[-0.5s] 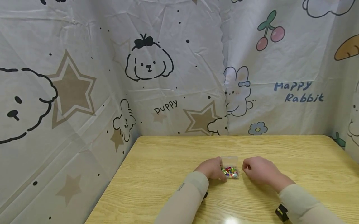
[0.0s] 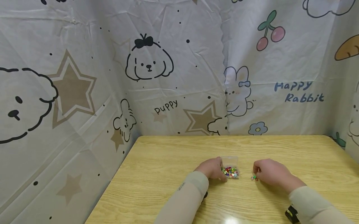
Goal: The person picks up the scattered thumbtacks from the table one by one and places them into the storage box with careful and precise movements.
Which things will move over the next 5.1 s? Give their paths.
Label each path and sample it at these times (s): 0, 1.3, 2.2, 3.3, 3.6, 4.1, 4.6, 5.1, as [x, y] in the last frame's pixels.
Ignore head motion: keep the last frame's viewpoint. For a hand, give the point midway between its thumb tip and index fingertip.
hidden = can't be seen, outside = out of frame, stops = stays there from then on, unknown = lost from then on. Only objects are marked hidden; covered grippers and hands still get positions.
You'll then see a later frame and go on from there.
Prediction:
small thumbtack: [256, 179] [255, 174] [237, 172] hidden hidden hidden hidden hidden
green thumbtack: [254, 176] [254, 176] [254, 176] [254, 176] [254, 176] [254, 176] [254, 175] [246, 173]
right hand: [250, 172] [249, 171] [232, 169] unknown

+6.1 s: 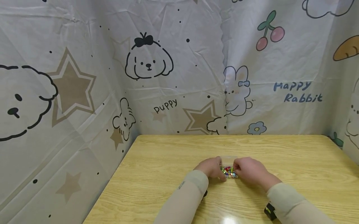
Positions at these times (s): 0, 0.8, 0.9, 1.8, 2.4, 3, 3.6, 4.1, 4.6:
silver thumbtack: [251, 177] [251, 177] [251, 177] [251, 177] [251, 177] [252, 174] [244, 171] [238, 170] [234, 170]
right hand: [230, 169] [231, 167] [232, 166] [247, 172] [248, 175] [246, 173] [239, 169] [234, 168] [231, 168]

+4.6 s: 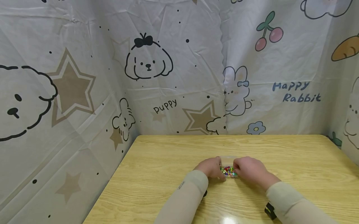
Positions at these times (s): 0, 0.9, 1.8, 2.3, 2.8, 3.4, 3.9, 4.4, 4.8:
silver thumbtack: hidden hidden [248, 175] [249, 174] [242, 171] [235, 170] [233, 170] hidden hidden
right hand: [230, 168] [232, 167] [245, 172] [244, 172] [237, 169] [229, 168] [229, 168] [228, 168] [235, 166]

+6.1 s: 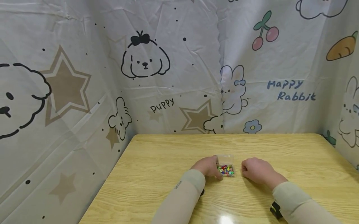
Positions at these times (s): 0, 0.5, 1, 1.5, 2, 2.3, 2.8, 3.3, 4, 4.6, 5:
small thumbtack: [243, 173] [236, 169] [231, 169] hidden hidden hidden hidden hidden hidden hidden hidden
left hand: [215, 170] [214, 170] [214, 170] [215, 169] [215, 170] [214, 170] [215, 169] [213, 164] [196, 161] stops
right hand: [239, 170] [232, 166] [227, 167] [227, 167] [227, 169] stops

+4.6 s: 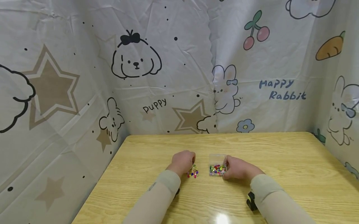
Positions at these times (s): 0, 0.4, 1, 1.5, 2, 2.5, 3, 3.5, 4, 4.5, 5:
colored thumbtack: [194, 165] [194, 162] [197, 163] [213, 166] [214, 167] hidden hidden hidden hidden hidden hidden
colored thumbtack: hidden hidden hidden hidden hidden hidden hidden hidden [194, 161] [196, 161] [202, 163]
left hand: [188, 159] [188, 160] [191, 161] [205, 165] [207, 167] [198, 158] [190, 156] [188, 157] [188, 158] [189, 158] [196, 161]

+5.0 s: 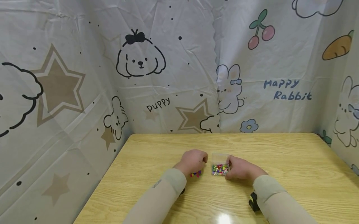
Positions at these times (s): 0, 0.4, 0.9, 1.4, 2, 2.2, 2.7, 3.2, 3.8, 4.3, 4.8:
colored thumbtack: [205, 162] [211, 165] [215, 166] [215, 167] hidden hidden hidden hidden hidden hidden hidden
colored thumbtack: hidden hidden hidden hidden hidden hidden hidden [198, 163] [199, 161] [203, 161] [211, 164]
left hand: [199, 161] [205, 163] [208, 165] [208, 166] [201, 159] [197, 157] [192, 157] [192, 157] [193, 158] [198, 160] [205, 162]

